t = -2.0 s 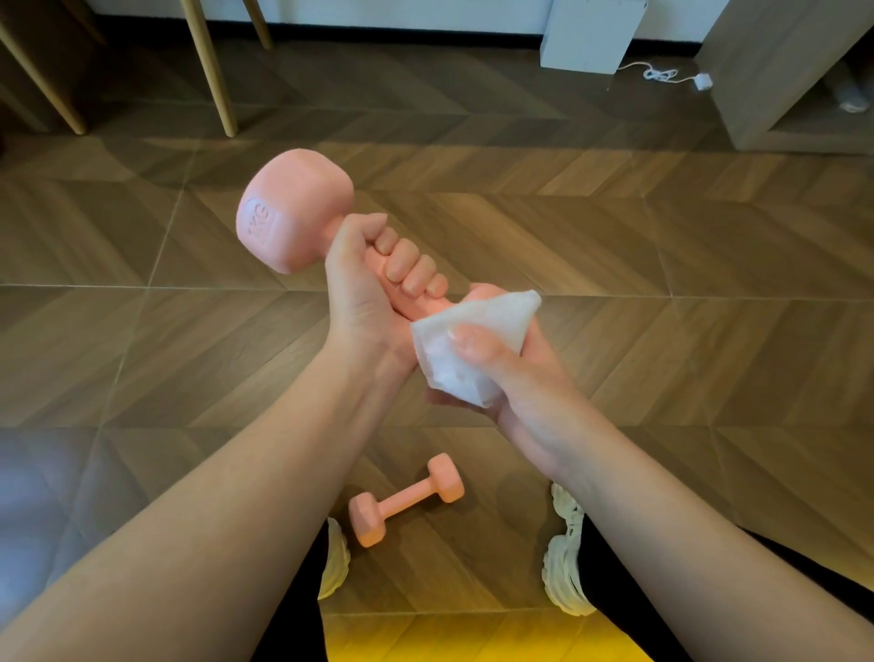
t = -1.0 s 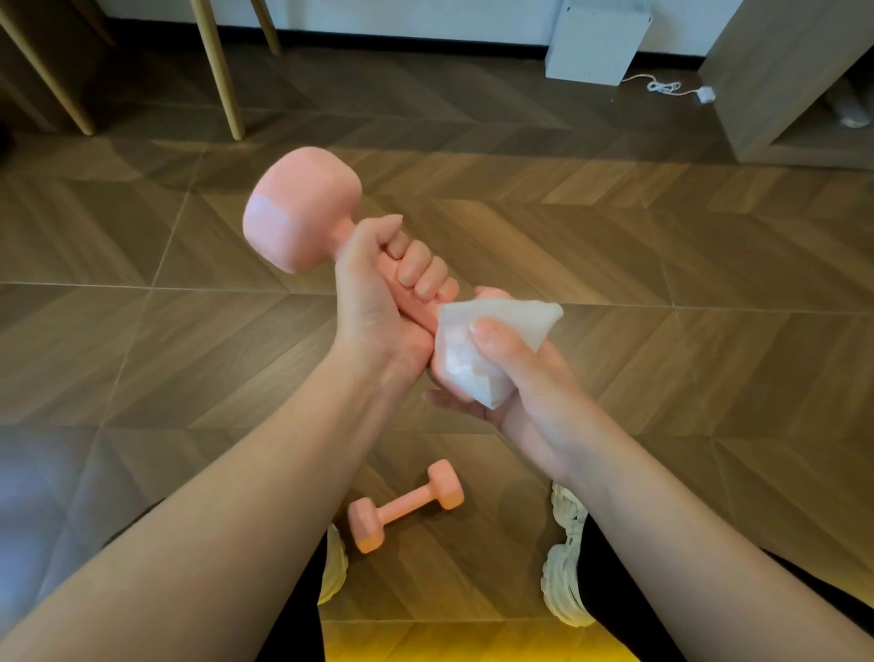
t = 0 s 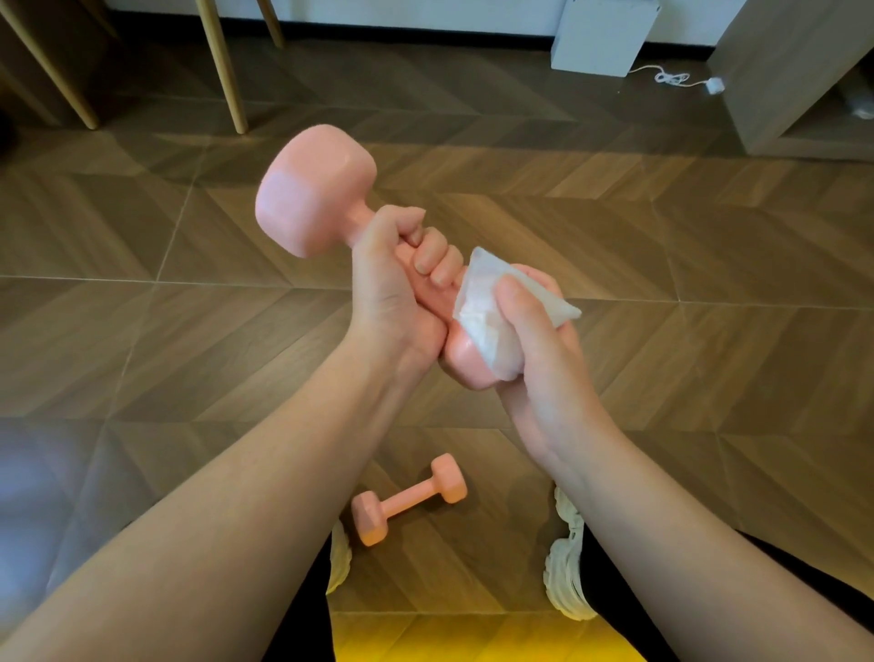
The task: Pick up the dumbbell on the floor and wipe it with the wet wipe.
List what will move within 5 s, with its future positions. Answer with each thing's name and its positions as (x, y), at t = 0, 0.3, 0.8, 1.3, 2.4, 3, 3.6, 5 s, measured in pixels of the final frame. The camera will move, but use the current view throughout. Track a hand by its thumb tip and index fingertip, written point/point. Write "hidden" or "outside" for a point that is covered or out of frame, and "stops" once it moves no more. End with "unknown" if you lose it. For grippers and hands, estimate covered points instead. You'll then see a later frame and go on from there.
pink dumbbell: (404, 266) (396, 266) (398, 275) (402, 272) (399, 273) (403, 266) (398, 270) (421, 280)
white wet wipe: (500, 313) (488, 339) (504, 309) (510, 328) (517, 303) (524, 330) (520, 343) (477, 359)
left hand: (426, 219)/(401, 251) (415, 218)/(392, 250) (399, 223)/(381, 251) (410, 224)/(392, 250) (398, 214)/(389, 245) (406, 202)/(397, 237) (385, 202)/(388, 237) (427, 216)/(418, 248)
right hand: (494, 289)/(488, 274) (476, 330)/(464, 291) (491, 293)/(472, 264) (495, 314)/(475, 280) (500, 280)/(468, 287) (497, 320)/(478, 270) (500, 314)/(482, 262) (460, 336)/(478, 314)

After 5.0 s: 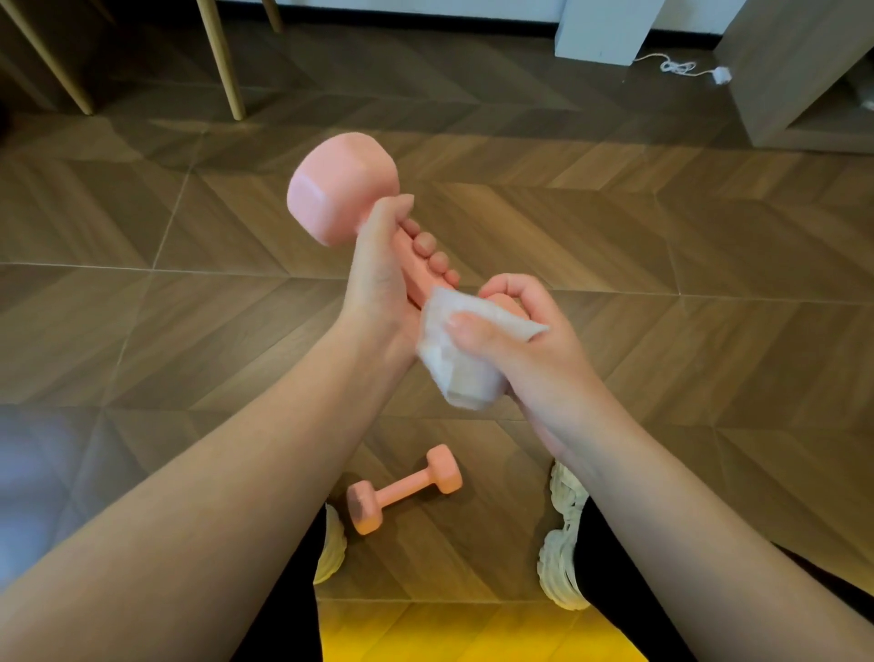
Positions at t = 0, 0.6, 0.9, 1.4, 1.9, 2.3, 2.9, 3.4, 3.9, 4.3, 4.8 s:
pink dumbbell: (412, 266) (402, 263) (400, 261) (416, 277) (413, 266) (404, 275) (446, 298) (434, 300) (442, 311) (434, 302) (434, 303)
white wet wipe: (468, 347) (476, 329) (519, 334) (523, 335) (502, 333) (489, 371) (485, 381) (475, 378) (483, 377) (472, 374) (469, 385)
left hand: (420, 201)/(410, 234) (412, 196)/(399, 233) (405, 201)/(391, 234) (429, 207)/(416, 244) (431, 200)/(418, 237) (434, 225)/(418, 250) (500, 263)/(468, 294) (478, 247)/(456, 274) (460, 250)/(459, 251) (466, 250)/(454, 260) (469, 253)/(456, 262)
right hand: (451, 324)/(470, 301) (461, 303)/(474, 279) (505, 306)/(474, 273) (514, 305)/(485, 299) (508, 289)/(456, 311) (463, 342)/(439, 358) (477, 363)/(466, 384) (467, 355)/(452, 361) (479, 348)/(478, 351) (462, 347)/(489, 337) (459, 363)/(468, 373)

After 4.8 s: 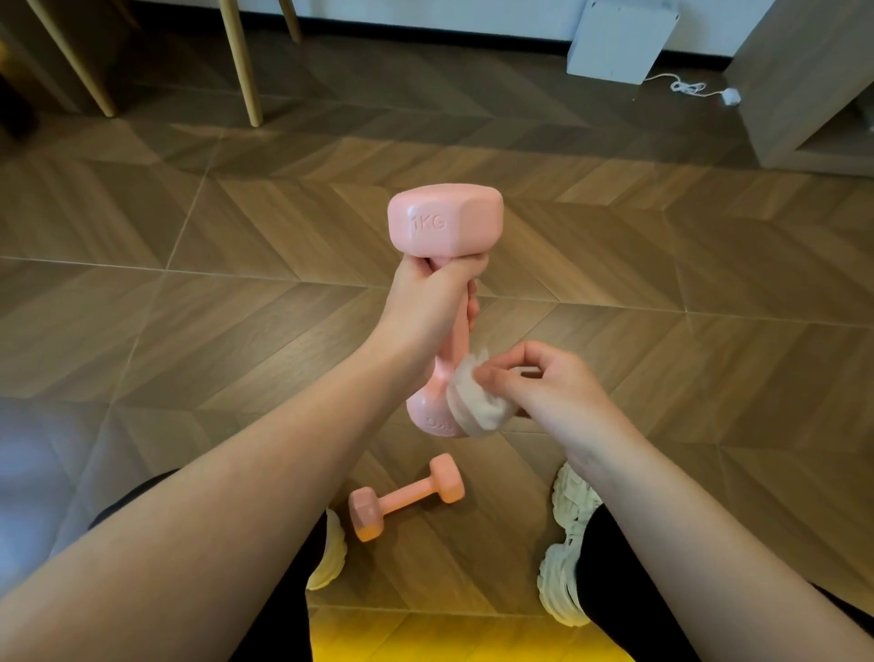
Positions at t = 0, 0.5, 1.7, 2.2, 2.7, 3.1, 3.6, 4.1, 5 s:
pink dumbbell: (448, 314) (466, 312) (467, 320) (470, 315) (476, 311) (485, 334) (485, 323) (469, 319) (480, 332)
white wet wipe: (479, 396) (484, 379) (497, 372) (490, 365) (514, 363) (510, 376) (501, 367) (509, 370) (515, 378)
left hand: (484, 266)/(470, 275) (505, 275)/(488, 289) (523, 271)/(497, 281) (519, 263)/(493, 291) (519, 280)/(498, 273) (542, 281)/(513, 306) (535, 278)/(504, 301) (513, 281)/(489, 282) (518, 286)/(497, 307)
right hand: (470, 373)/(480, 383) (469, 358)/(448, 384) (471, 364)/(455, 376) (475, 359)/(463, 386) (483, 355)/(464, 364) (473, 378)/(456, 384) (470, 361)/(457, 366) (482, 369)/(458, 367) (470, 401)/(449, 390)

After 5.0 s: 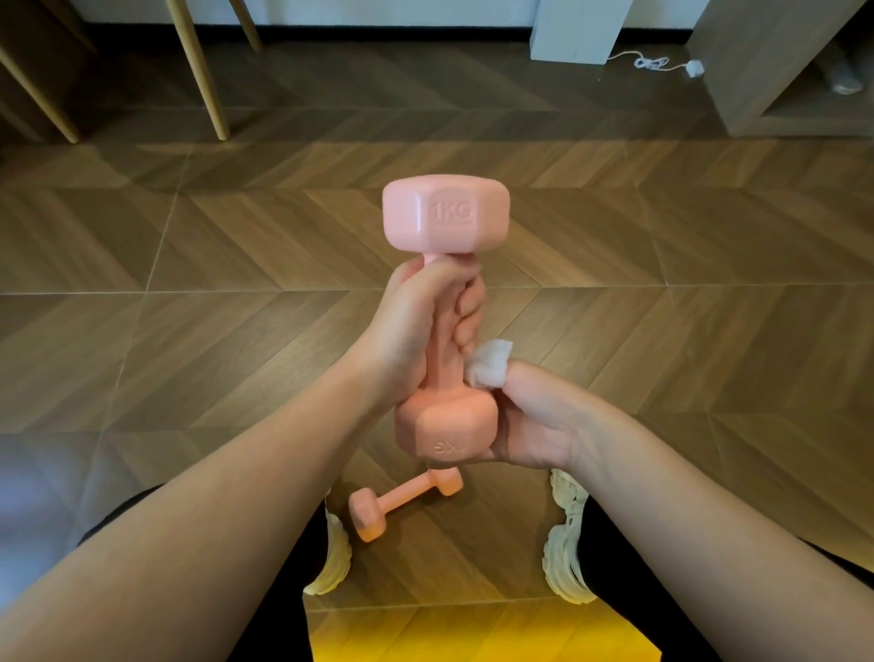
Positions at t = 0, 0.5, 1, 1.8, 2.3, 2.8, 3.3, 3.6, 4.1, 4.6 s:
pink dumbbell: (445, 321) (435, 303) (434, 305) (443, 319) (457, 319) (556, 220) (555, 255) (570, 241) (585, 226) (584, 232)
white wet wipe: (489, 363) (478, 344) (486, 338) (466, 351) (456, 358) (526, 262) (592, 224) (608, 221) (630, 200) (632, 207)
left hand: (478, 272)/(459, 295) (485, 246)/(459, 267) (473, 249)/(450, 271) (465, 267)/(456, 273) (482, 273)/(476, 279) (481, 266)/(513, 293) (493, 296)/(481, 283) (521, 315)/(482, 234) (503, 280)/(498, 256) (497, 257)/(501, 265)
right hand: (448, 390)/(425, 381) (450, 344)/(432, 343) (476, 334)/(467, 345) (460, 359)/(464, 341) (431, 370)/(435, 358) (500, 273)/(487, 261) (601, 201)/(575, 198) (628, 197)/(598, 197) (644, 182)/(624, 159) (639, 193)/(619, 166)

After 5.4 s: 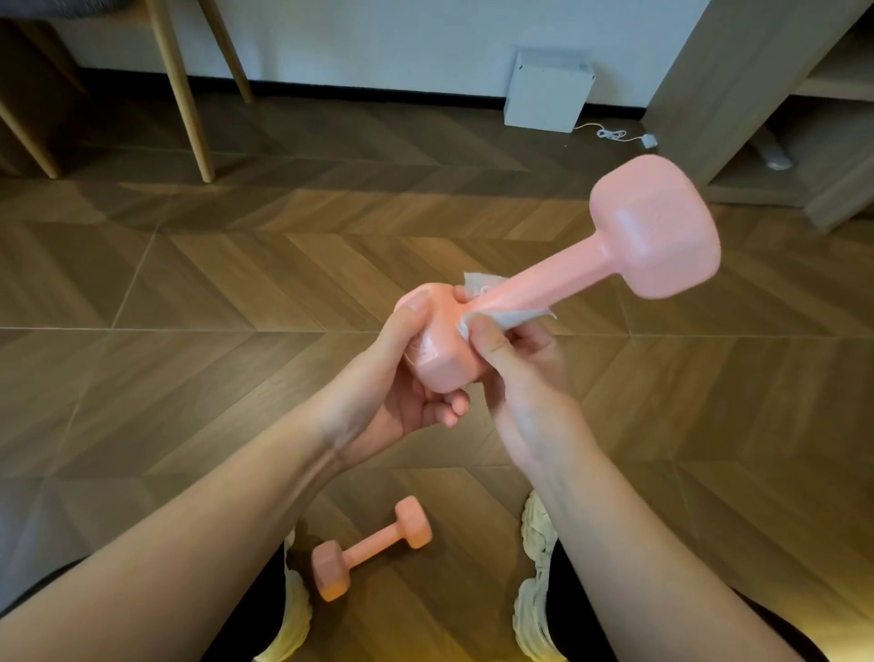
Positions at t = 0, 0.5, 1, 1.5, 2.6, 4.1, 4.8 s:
pink dumbbell: (545, 283) (533, 285) (549, 286) (543, 279) (519, 290) (518, 298) (524, 305)
white wet wipe: (501, 306) (483, 293) (500, 285) (497, 284) (550, 265) (529, 280) (534, 286)
left hand: (430, 297)/(481, 312) (440, 319)/(455, 313) (433, 282)/(458, 286) (449, 296)/(453, 276) (464, 358)/(430, 284) (485, 383)/(447, 288) (481, 398)/(449, 302)
right hand: (460, 313)/(457, 297) (468, 309)/(469, 288) (487, 306)/(488, 291) (494, 297)/(492, 285) (571, 257)/(547, 248) (530, 268)/(518, 265) (550, 274)/(535, 269)

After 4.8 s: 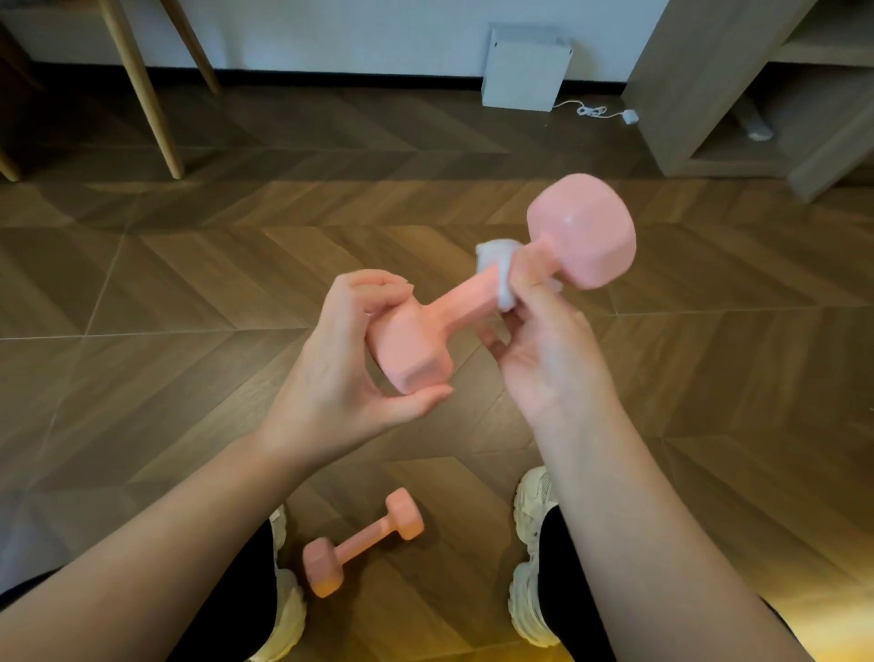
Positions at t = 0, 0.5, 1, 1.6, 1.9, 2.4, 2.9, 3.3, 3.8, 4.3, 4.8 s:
pink dumbbell: (490, 289) (472, 279) (484, 280) (482, 269) (457, 254) (444, 249) (479, 266) (461, 260) (472, 270) (484, 267) (475, 282)
white wet wipe: (501, 269) (444, 299) (509, 252) (449, 288) (441, 286) (458, 293) (465, 288) (441, 275) (454, 275) (440, 283) (467, 279)
left hand: (450, 388)/(411, 290) (397, 291)/(434, 325) (424, 307)/(417, 295) (390, 278)/(455, 327) (372, 269)/(443, 319) (355, 267)/(437, 312) (390, 283)/(464, 324) (376, 273)/(438, 318) (386, 286)/(447, 327) (392, 287)/(436, 321) (419, 320)/(394, 279)
right hand: (514, 255)/(504, 251) (431, 301)/(407, 307) (520, 238)/(517, 229) (433, 293)/(426, 295) (453, 303)/(420, 283) (446, 298)/(429, 278) (445, 295)/(435, 287) (447, 300)/(446, 280) (468, 271)/(450, 266) (441, 289)/(433, 284) (481, 264)/(470, 269)

